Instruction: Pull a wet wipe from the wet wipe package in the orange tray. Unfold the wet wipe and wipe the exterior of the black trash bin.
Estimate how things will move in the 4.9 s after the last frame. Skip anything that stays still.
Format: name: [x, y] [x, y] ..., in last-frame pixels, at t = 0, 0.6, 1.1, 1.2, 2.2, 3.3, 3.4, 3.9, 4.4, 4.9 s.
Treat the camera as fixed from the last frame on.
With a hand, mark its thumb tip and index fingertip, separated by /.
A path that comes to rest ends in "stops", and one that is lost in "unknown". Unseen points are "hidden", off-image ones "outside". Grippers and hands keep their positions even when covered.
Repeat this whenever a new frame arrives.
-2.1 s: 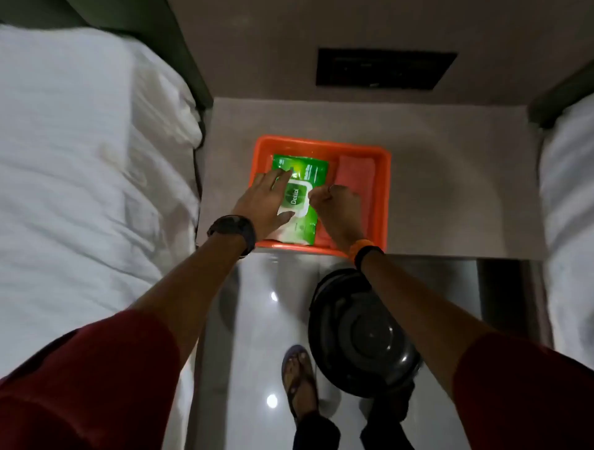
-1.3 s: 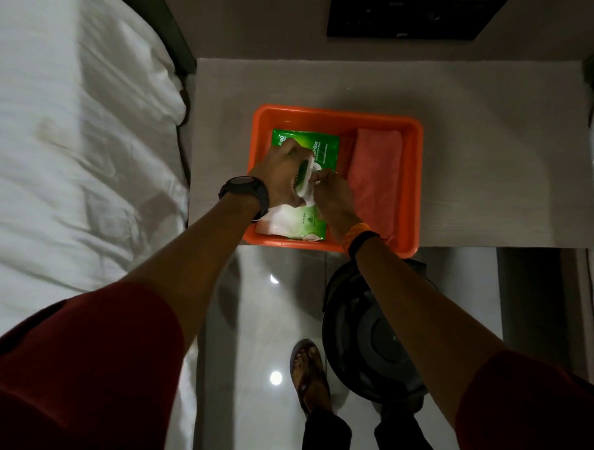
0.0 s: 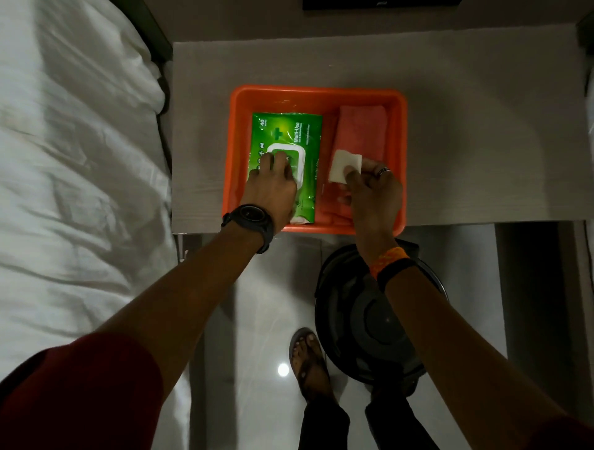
white wet wipe: [344, 166] [414, 238] [455, 276] [461, 280] [483, 296] [493, 325] [486, 326] [407, 305] [375, 284] [412, 299]
black trash bin: [376, 315] [376, 315] [376, 315] [376, 315] [376, 315] [373, 308] [369, 307] [361, 303] [348, 307] [355, 305]
left hand: [285, 196]/[279, 173] [405, 240]/[414, 246] [445, 286]/[441, 278] [452, 289]/[449, 281] [460, 285]/[464, 282] [417, 378]/[445, 356] [401, 373]/[428, 352] [386, 353]/[396, 319] [357, 366]/[368, 332] [379, 354]/[386, 319]
right hand: [346, 173]/[343, 175] [402, 269]/[410, 253] [473, 302]/[465, 294] [486, 304]/[471, 297] [505, 296]/[496, 290] [503, 333]/[497, 328] [496, 332]/[491, 326] [394, 339]/[391, 308] [388, 299]/[386, 276] [408, 314]/[399, 297]

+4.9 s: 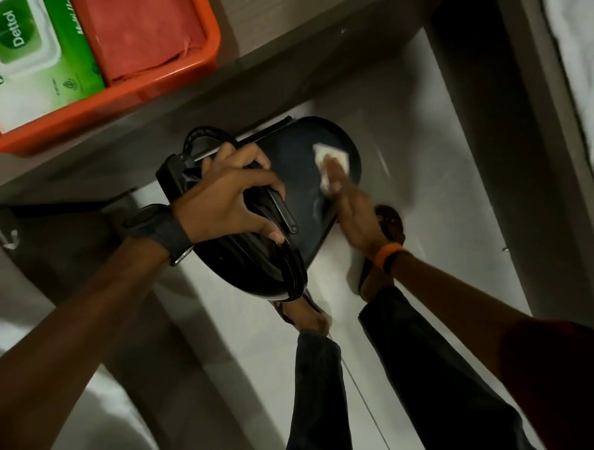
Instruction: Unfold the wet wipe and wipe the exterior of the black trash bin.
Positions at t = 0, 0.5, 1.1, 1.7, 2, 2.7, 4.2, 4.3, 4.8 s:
white wet wipe: [330, 163] [338, 155] [356, 111] [374, 159] [347, 168] [353, 144] [388, 150] [372, 153] [376, 181]
black trash bin: [269, 204] [291, 194] [302, 189] [314, 216] [299, 214] [308, 213] [304, 205] [306, 202] [294, 199]
left hand: [288, 243]/[287, 198] [283, 203]/[278, 171] [333, 162]/[342, 152] [337, 146]/[297, 173] [298, 116]/[262, 156] [309, 104]/[294, 140] [308, 137]/[286, 175] [303, 120]/[279, 160] [330, 131]/[305, 157]
right hand: [330, 183]/[317, 169] [352, 173]/[348, 152] [361, 124]/[347, 129] [383, 167]/[374, 169] [364, 199]/[347, 175] [369, 151]/[354, 144] [386, 167]/[387, 152] [363, 184]/[360, 158] [372, 188]/[364, 182]

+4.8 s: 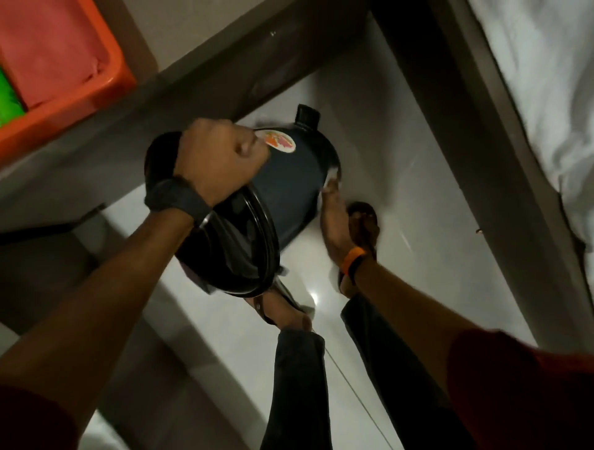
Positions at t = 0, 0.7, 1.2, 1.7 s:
white wet wipe: [330, 179] hidden hidden [314, 232]
black trash bin: [249, 204] [246, 197] [263, 201] [230, 203]
left hand: [262, 137]/[241, 164] [336, 228]/[304, 162] [317, 233]/[310, 167] [51, 43]/[107, 45]
right hand: [325, 187]/[321, 180] [338, 230]/[332, 228] [369, 235]/[365, 229] [322, 231]/[317, 217]

